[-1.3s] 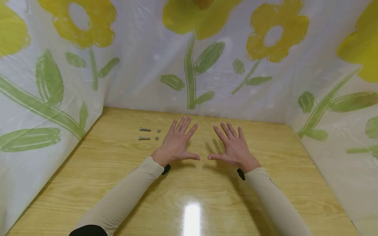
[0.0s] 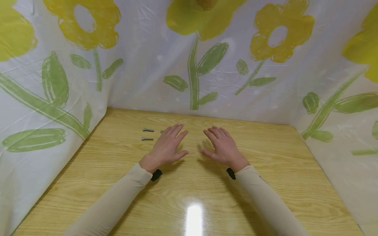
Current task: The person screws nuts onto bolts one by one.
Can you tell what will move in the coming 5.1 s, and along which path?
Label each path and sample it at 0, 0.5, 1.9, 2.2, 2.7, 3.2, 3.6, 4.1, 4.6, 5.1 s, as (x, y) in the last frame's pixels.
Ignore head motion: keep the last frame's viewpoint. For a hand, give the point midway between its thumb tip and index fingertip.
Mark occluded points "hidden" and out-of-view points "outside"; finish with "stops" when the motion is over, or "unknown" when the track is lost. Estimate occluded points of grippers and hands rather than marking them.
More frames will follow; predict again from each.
left hand: (185, 141) (177, 142) (158, 140) (154, 140) (148, 140) (143, 140) (142, 140) (142, 141) stops
right hand: (200, 140) (194, 140) (173, 139) (169, 139) (163, 138) (159, 137) (158, 138) (156, 139) (155, 141) (158, 142)

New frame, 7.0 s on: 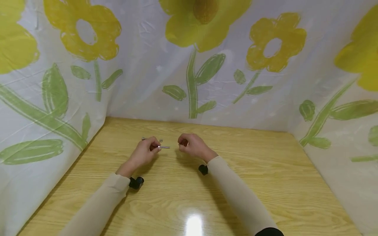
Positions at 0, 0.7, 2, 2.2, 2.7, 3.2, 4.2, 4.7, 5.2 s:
silver metal bolt: (164, 147) (173, 149) (186, 149) (187, 148) (188, 144) stops
small silver hex nut: (179, 144) (187, 146) (199, 145) (200, 145) (198, 144) stops
left hand: (158, 148) (166, 149) (179, 149) (180, 148) (181, 145) stops
right hand: (176, 145) (184, 147) (195, 145) (196, 145) (195, 143) (194, 144) (193, 145) stops

